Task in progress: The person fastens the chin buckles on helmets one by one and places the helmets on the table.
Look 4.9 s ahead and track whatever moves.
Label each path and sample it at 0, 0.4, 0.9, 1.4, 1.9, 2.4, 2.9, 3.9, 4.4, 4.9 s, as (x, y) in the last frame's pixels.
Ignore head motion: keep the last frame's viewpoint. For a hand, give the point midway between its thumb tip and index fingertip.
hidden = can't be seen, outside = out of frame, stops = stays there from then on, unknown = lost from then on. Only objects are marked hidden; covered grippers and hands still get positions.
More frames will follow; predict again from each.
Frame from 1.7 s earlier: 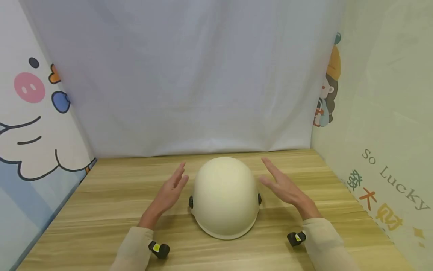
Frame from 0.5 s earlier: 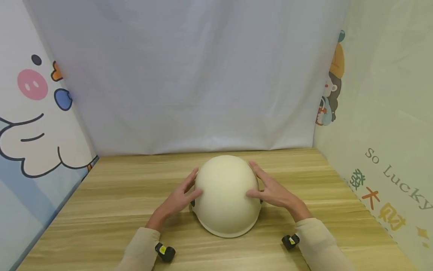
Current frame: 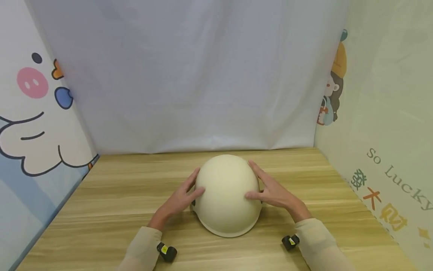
cream helmet with black straps: (227, 195) (227, 194) (226, 193) (223, 192) (224, 191) (222, 190) (221, 190) (222, 189) stops
right hand: (244, 175) (242, 175) (240, 176) (239, 175) (238, 176) (236, 170) (234, 168) (227, 167) stops

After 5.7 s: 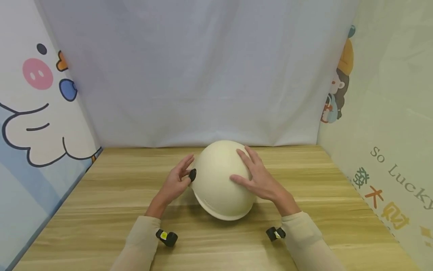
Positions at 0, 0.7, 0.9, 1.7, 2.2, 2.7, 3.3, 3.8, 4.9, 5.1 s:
cream helmet with black straps: (224, 180) (226, 176) (226, 175) (226, 174) (226, 174) (225, 172) (225, 171) (226, 170) stops
left hand: (191, 163) (197, 164) (199, 166) (201, 164) (201, 164) (200, 163) (201, 161) stops

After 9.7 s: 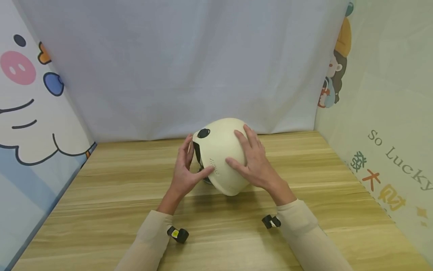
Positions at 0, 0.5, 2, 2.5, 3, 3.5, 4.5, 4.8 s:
left hand: (200, 151) (202, 153) (208, 160) (208, 166) (211, 164) (213, 164) (211, 161) (211, 160)

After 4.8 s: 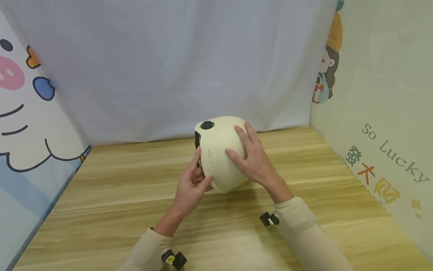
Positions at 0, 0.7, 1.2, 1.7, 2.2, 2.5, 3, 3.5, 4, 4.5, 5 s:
left hand: (204, 160) (206, 160) (208, 161) (209, 163) (211, 165) (212, 165) (214, 167) (215, 170) (217, 171) (219, 173) (220, 173)

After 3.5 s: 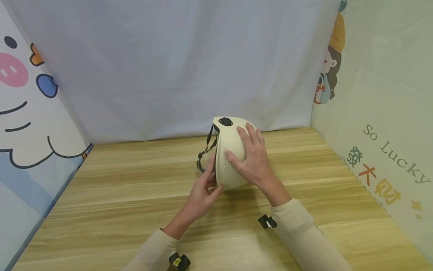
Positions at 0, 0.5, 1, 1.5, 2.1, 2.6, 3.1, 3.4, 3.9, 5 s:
left hand: (216, 169) (218, 170) (221, 172) (221, 172) (222, 172) (222, 172) (217, 171) (210, 167) (207, 167) (213, 171)
right hand: (229, 140) (231, 138) (229, 138) (231, 138) (231, 137) (233, 136) (233, 135) stops

